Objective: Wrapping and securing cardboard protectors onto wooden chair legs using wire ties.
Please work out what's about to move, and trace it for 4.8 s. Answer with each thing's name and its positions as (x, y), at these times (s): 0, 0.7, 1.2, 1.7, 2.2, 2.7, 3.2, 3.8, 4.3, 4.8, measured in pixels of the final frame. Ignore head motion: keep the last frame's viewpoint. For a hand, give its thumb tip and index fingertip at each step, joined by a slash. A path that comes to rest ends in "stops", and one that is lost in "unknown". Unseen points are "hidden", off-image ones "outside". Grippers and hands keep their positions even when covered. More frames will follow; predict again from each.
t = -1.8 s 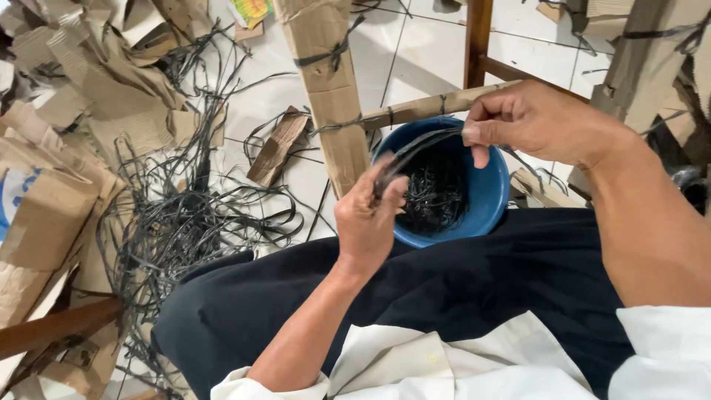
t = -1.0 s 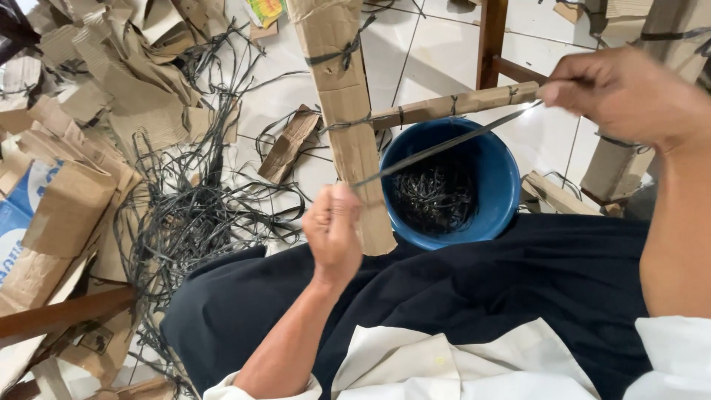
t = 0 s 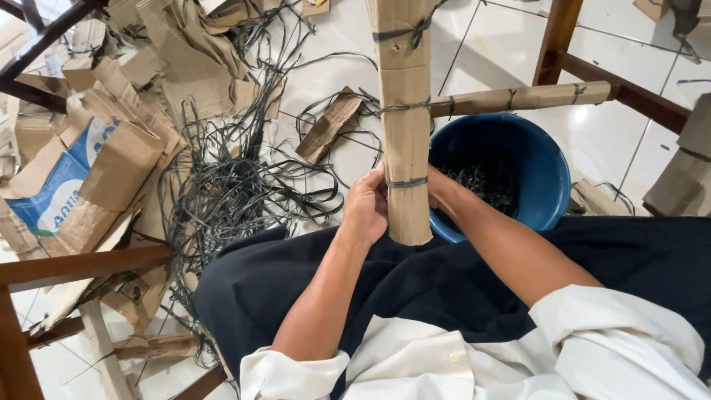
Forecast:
black plastic tie strip: (407, 183) (408, 188) (420, 183) (423, 179) (412, 182) (418, 181) (415, 183) (411, 177) (406, 176) (407, 187)
left hand: (383, 171)/(387, 174) (380, 182)/(386, 188) (424, 189)/(421, 188) (428, 181)/(421, 184) (425, 185)/(418, 193) (427, 186)/(422, 192) (417, 175)/(407, 181) (408, 167)/(401, 176) (399, 157)/(392, 157) (390, 182)/(392, 183)
right hand: (387, 167)/(389, 173) (443, 161)/(451, 170) (421, 193)/(417, 175) (433, 178)/(421, 175) (408, 183)/(409, 176) (423, 179)/(417, 166) (430, 180)/(416, 176) (416, 185)/(416, 182) (415, 182)/(418, 190) (418, 180)/(421, 192)

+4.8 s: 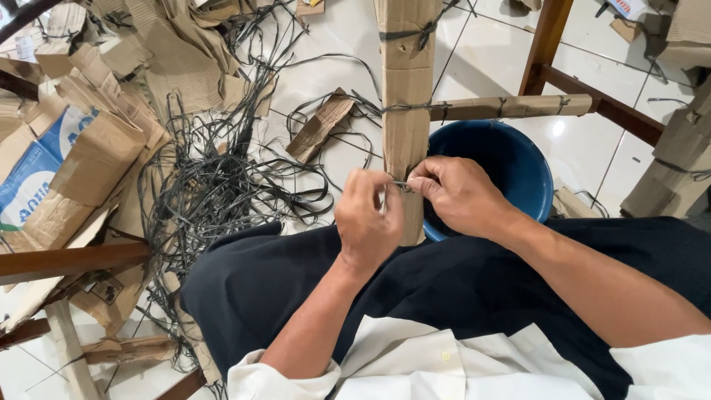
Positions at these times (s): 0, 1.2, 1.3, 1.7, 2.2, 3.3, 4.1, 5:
left hand: (386, 179)/(389, 180) (402, 199)/(402, 197) (404, 202)/(406, 204) (410, 188)/(421, 198) (400, 184)/(409, 206) (380, 180)/(389, 203) (402, 187)/(400, 194) (394, 178)/(400, 186)
right hand: (413, 179)/(415, 190) (411, 175)/(411, 185) (412, 174)/(410, 184) (413, 172)/(412, 182) (412, 172)/(412, 181) (422, 182)/(431, 196) (411, 181)/(415, 196) (409, 191)/(414, 199)

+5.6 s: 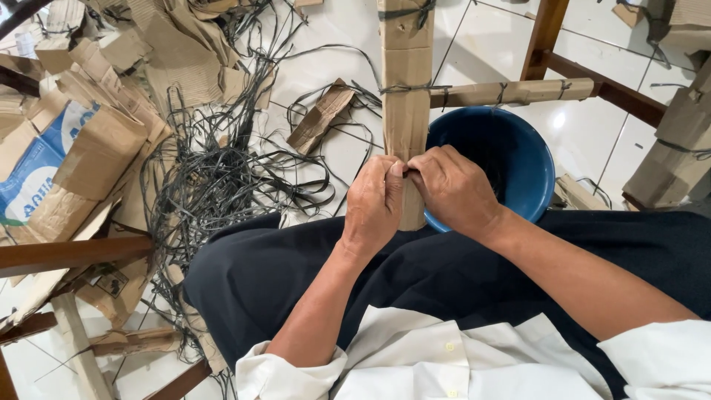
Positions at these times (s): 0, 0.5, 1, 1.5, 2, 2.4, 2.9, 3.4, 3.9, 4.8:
left hand: (400, 165)/(402, 174) (398, 167)/(405, 174) (393, 171)/(401, 183) (393, 171)/(403, 182) (389, 170)/(404, 183) (387, 169)/(402, 183) (378, 171)/(399, 173) (380, 163)/(398, 177) (373, 167)/(390, 180) (374, 167)/(395, 179)
right hand: (410, 165)/(416, 170) (405, 167)/(424, 175) (415, 164)/(422, 162) (418, 163)/(420, 166) (417, 177)/(417, 166) (414, 163)/(416, 164) (415, 176)/(414, 176) (410, 185)/(415, 185) (416, 173)/(415, 170) (421, 171)/(429, 179)

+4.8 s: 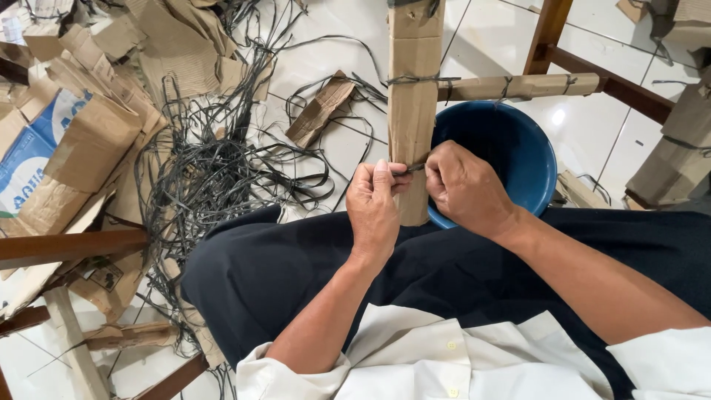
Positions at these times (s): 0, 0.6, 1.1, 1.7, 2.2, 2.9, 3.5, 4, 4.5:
left hand: (378, 161)/(399, 174) (374, 157)/(388, 174) (368, 150)/(378, 169) (374, 146)/(380, 171) (357, 180)/(367, 159) (386, 195)/(391, 183) (408, 178)/(416, 166) (408, 164)/(414, 175) (417, 164)/(413, 165)
right hand: (425, 165)/(432, 174) (424, 166)/(431, 170) (441, 164)/(440, 171) (447, 162)/(443, 172) (434, 165)/(439, 171) (431, 166)/(438, 171) (433, 165)/(437, 172) (436, 163)/(436, 173) (440, 168)/(451, 149)

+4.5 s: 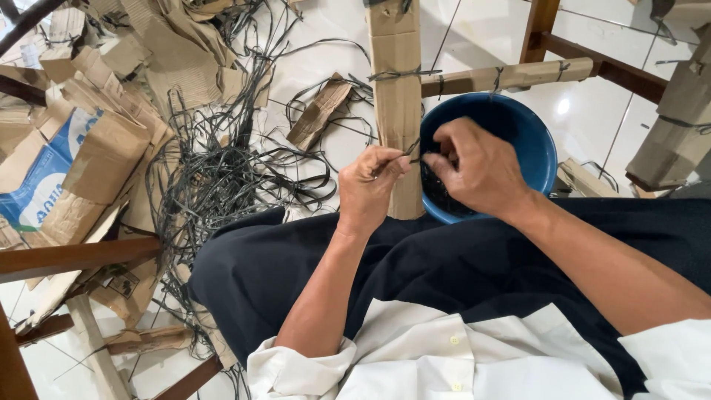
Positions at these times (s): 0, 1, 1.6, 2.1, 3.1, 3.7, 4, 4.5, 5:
right hand: (429, 160)/(439, 141) (408, 156)/(402, 142) (413, 154)/(410, 148) (415, 155)/(422, 168) (436, 139)/(423, 147) (429, 155)/(427, 162) (424, 162)/(423, 166) (426, 154)/(424, 157) (423, 160)/(423, 159)

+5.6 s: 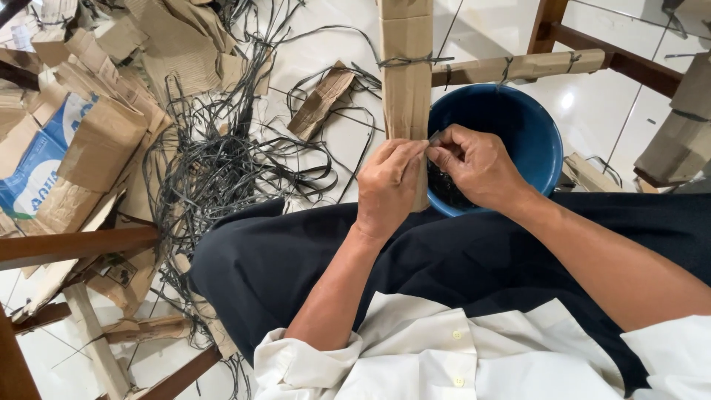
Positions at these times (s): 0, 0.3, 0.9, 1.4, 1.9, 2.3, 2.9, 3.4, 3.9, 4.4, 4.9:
black plastic tie strip: (430, 142) (431, 140) (409, 155) (417, 154) (429, 145) stops
blue plastic bucket of ties: (493, 150) (493, 150) (493, 150) (493, 150) (493, 150) (493, 150) (489, 151) (383, 161) (386, 126) stops
wooden chair with cardboard-wrapped legs: (512, 68) (512, 68) (512, 68) (512, 68) (512, 68) (512, 68) (512, 68) (512, 68) (512, 68) (510, 64) (499, 84)
left hand: (418, 149)/(428, 143) (421, 147)/(427, 137) (349, 147)/(359, 143) (348, 141)/(366, 135) (401, 87)/(388, 72) (430, 65)/(407, 44) (436, 49)/(414, 26) (426, 64)/(412, 58) (441, 55)/(425, 36) outside outside
right hand: (431, 150)/(432, 151) (439, 133)/(443, 127) (429, 169)/(423, 163) (426, 175)/(419, 167) (584, 107)/(569, 103) (558, 153)/(565, 136) (522, 178)/(557, 147) (434, 191)/(449, 168) (624, 103)/(630, 75) outside outside

